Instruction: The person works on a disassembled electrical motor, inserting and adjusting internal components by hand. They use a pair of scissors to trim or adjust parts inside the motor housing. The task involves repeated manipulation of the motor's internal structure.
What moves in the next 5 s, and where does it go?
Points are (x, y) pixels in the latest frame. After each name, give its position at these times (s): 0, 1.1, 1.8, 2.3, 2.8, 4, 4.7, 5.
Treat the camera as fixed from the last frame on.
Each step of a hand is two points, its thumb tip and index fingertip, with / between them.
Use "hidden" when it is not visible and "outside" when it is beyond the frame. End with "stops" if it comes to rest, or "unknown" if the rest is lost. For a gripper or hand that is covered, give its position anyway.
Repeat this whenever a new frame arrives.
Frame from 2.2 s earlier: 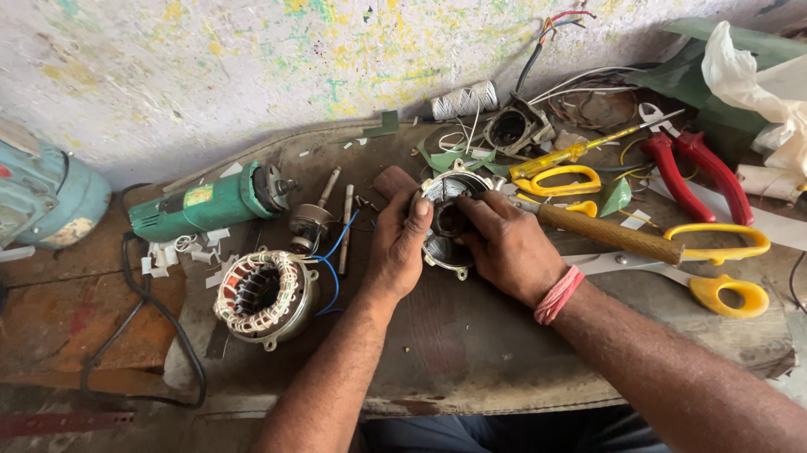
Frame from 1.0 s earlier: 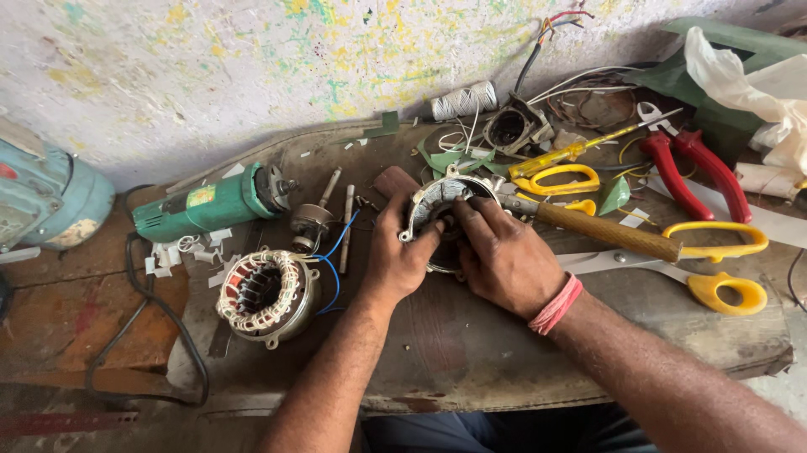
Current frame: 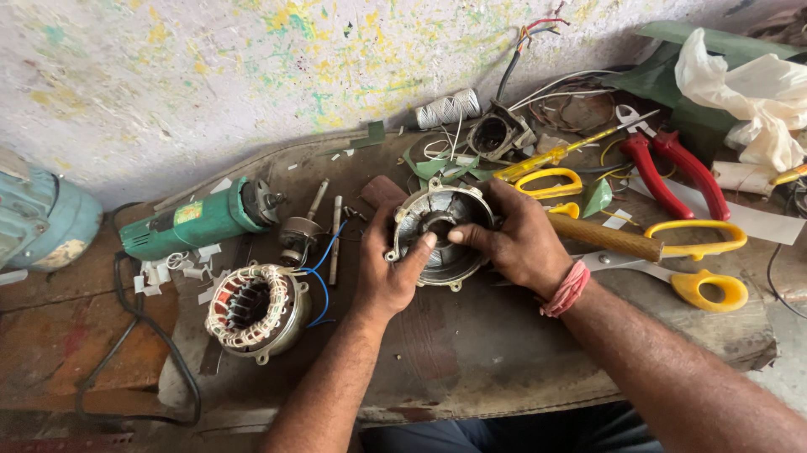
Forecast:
hammer with wooden handle: (577, 230) (577, 230) (577, 230) (577, 230) (577, 230) (505, 250) (541, 243) (578, 217)
left hand: (431, 238)/(425, 206) (453, 256)/(432, 218) (450, 257)/(436, 218) (456, 261)/(442, 217) (455, 259)/(439, 215) (453, 255)/(435, 210) stops
right hand: (454, 237)/(461, 200) (458, 235)/(476, 208) (457, 243)/(472, 213) (487, 205)/(487, 228) (509, 215)/(520, 195) (515, 269)/(486, 213) (542, 248)/(527, 203) (579, 223)/(575, 209)

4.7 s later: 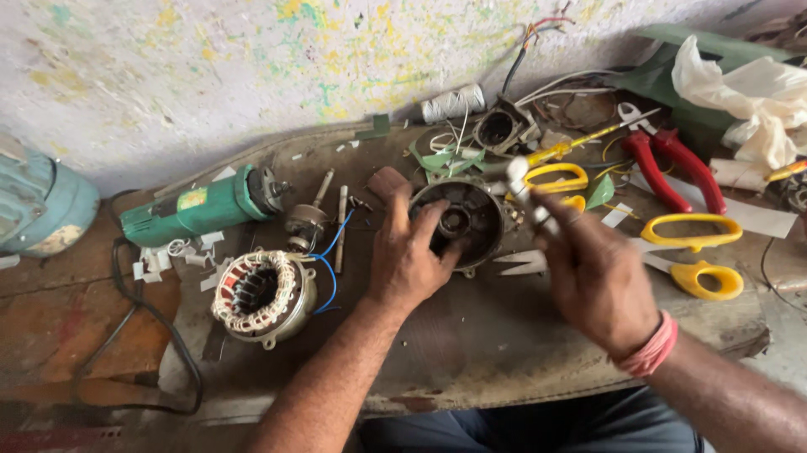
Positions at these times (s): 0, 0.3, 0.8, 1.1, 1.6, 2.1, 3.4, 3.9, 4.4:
hammer with wooden handle: (550, 226) (583, 204) (617, 215) stops
left hand: (461, 247)/(444, 201) (462, 246)/(439, 204) (462, 244)/(441, 203) (468, 239)/(441, 205) (466, 249)/(443, 206) (463, 246)/(433, 214) (471, 245)/(435, 209) (470, 244)/(439, 207) (455, 248)/(448, 203)
right hand: (550, 233)/(537, 189) (583, 211)/(580, 197) (476, 169)/(448, 166) (484, 187)/(452, 180) stops

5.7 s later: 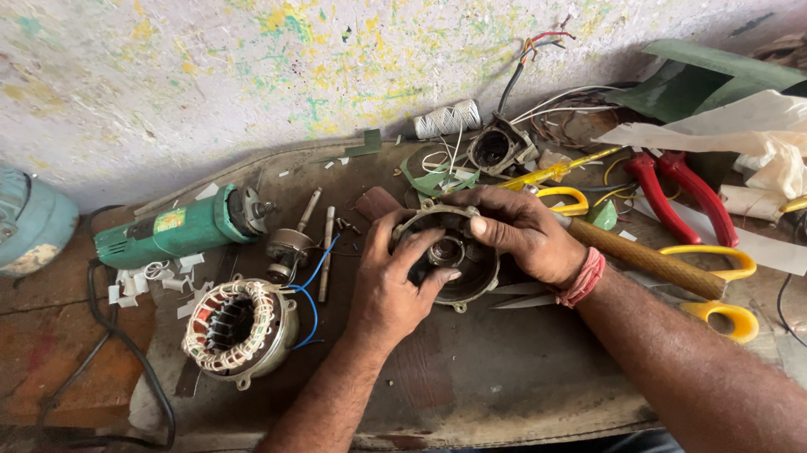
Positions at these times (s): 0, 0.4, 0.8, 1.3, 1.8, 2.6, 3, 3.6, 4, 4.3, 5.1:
round metal motor end cover: (446, 254) (436, 239) (442, 236) (451, 229) (453, 226) (453, 227) (452, 226) stops
left hand: (455, 276)/(439, 229) (440, 266)/(423, 219) (437, 271)/(430, 218) (437, 262)/(418, 200) (433, 262)/(422, 199) (433, 257)/(425, 199) (423, 249)/(422, 201) (438, 237)/(425, 215) (435, 245)/(425, 212) stops
right hand: (470, 223)/(447, 204) (453, 264)/(469, 213) (443, 254)/(459, 219) (451, 246)/(468, 199) (458, 248)/(469, 192) (459, 251)/(464, 195) (455, 249)/(457, 201) stops

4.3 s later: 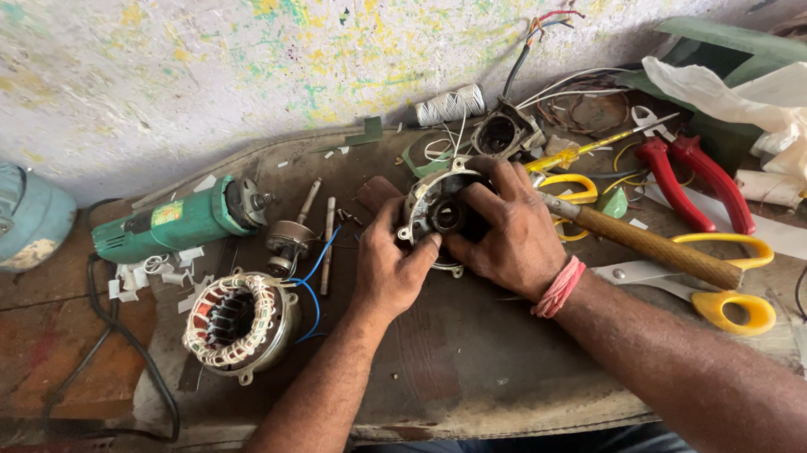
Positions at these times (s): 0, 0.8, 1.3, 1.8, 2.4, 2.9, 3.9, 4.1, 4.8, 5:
right hand: (450, 237)/(458, 197) (449, 237)/(459, 194) (457, 235)/(449, 190) (450, 237)/(439, 191) (449, 238)/(443, 194) (452, 238)/(442, 196) (454, 234)/(458, 188) (454, 241)/(457, 193) (451, 235)/(457, 192) (455, 233)/(451, 190)

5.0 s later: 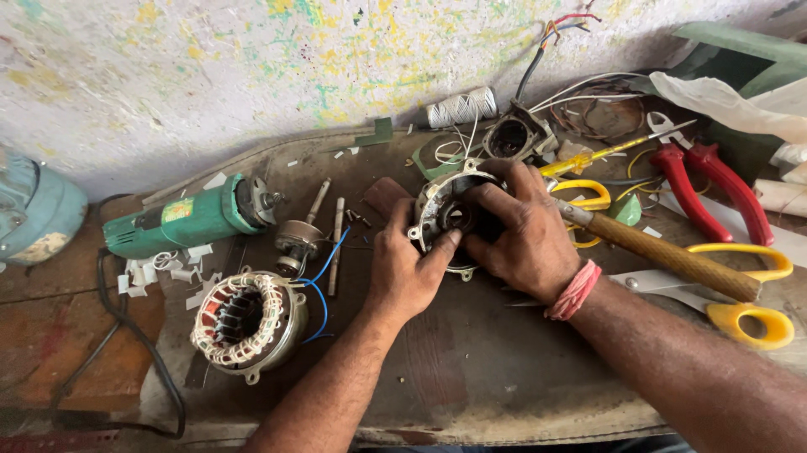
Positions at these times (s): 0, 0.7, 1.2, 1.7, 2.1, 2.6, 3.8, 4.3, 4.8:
left hand: (455, 232)/(437, 213) (456, 232)/(437, 213) (456, 234)/(438, 213) (455, 235)/(437, 213) (456, 234)/(436, 210) (460, 241)/(434, 210) (434, 231)/(441, 208) stops

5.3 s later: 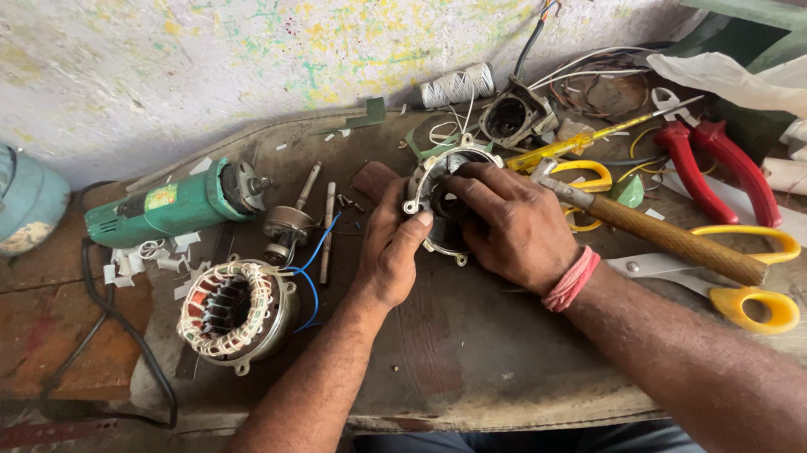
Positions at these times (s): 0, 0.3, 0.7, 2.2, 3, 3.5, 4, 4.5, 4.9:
round metal motor end cover: (446, 200) (448, 201) (449, 201) (451, 205) (408, 207) (396, 211) (380, 200) (389, 199) (409, 202)
yellow-handled scissors: (570, 180) (570, 180) (570, 180) (570, 180) (570, 180) (570, 180) (547, 181) (536, 98) (616, 255)
left hand: (425, 215)/(433, 183) (425, 218)/(432, 183) (425, 219)/(432, 185) (435, 234)/(433, 185) (386, 206)/(372, 170) (392, 210)/(371, 177) (381, 205)/(349, 172) (379, 204)/(357, 168) (391, 197)/(385, 166)
right hand: (468, 223)/(447, 179) (463, 222)/(445, 174) (460, 229)/(449, 174) (453, 230)/(454, 180) (619, 147)/(628, 96) (579, 270)/(563, 245) (484, 200)/(471, 182) (525, 58)/(537, 43) (562, 242)/(547, 234)

